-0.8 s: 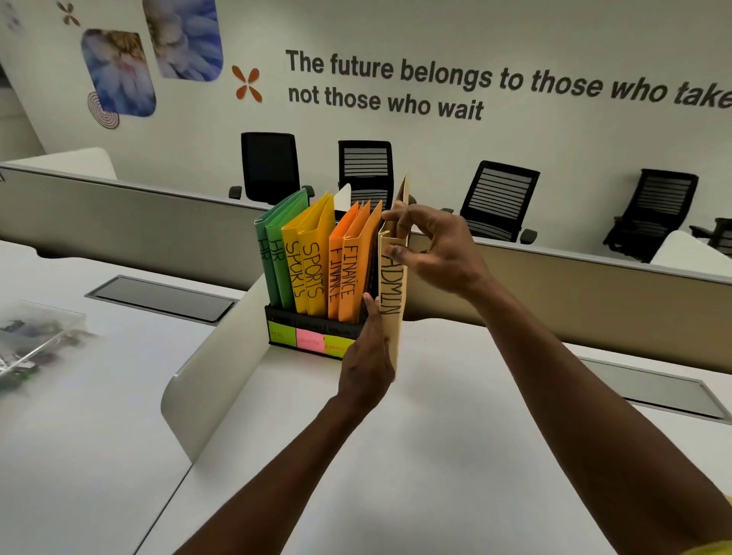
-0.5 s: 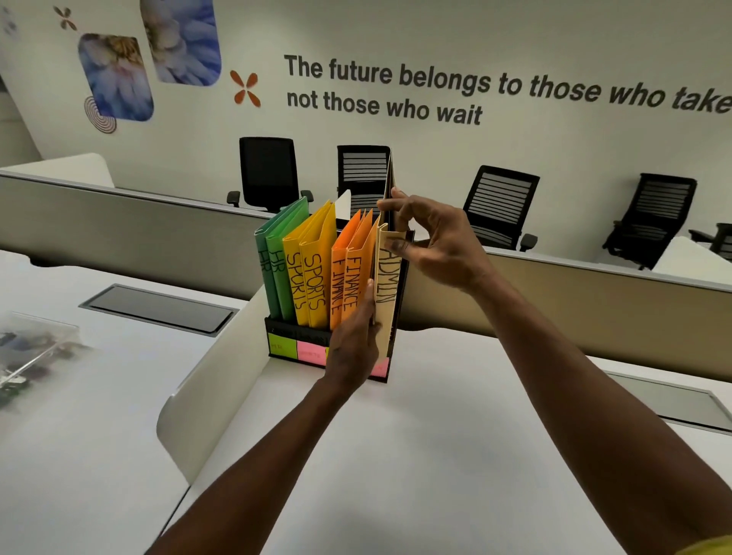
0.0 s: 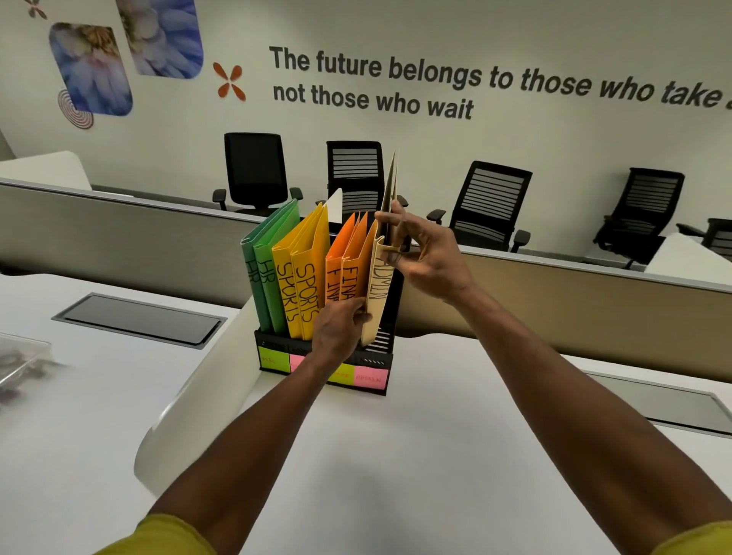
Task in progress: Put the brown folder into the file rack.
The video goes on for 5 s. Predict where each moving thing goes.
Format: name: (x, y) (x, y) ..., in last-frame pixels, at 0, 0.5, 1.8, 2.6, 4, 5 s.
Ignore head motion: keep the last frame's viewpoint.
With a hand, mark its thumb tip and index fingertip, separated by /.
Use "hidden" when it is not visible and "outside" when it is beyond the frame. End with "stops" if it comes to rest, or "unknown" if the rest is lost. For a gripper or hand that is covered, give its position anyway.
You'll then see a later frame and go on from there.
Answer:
brown ADMIN folder: (380, 269) (373, 287) (370, 283) stops
left hand: (369, 316)/(370, 304) (363, 317)/(365, 310) (369, 322)/(353, 295) (417, 351)/(397, 319) outside outside
right hand: (385, 259)/(378, 227) (371, 281)/(370, 267) (358, 301)/(374, 258) (419, 353)/(442, 314) outside outside

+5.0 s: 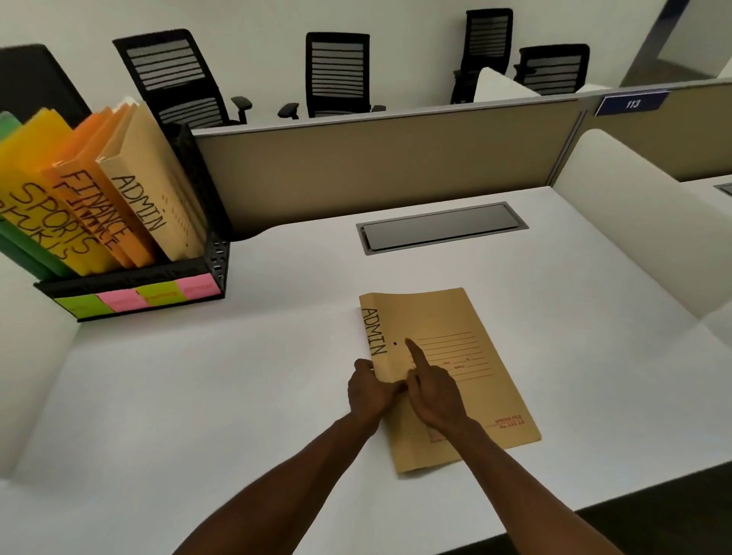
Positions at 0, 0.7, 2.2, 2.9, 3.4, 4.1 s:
brown ADMIN folder: (446, 372) (318, 330) (53, 120) (117, 173) (130, 183) (112, 183)
left hand: (410, 379)/(375, 365) (285, 333)/(255, 310) (132, 209)/(49, 159) (153, 244)/(115, 195) (156, 250)/(123, 204) (116, 244)/(76, 195)
right hand: (407, 369)/(409, 335) (258, 256)/(276, 217) outside (83, 158)/(82, 121) (126, 182)/(111, 140) (128, 239)/(94, 164)

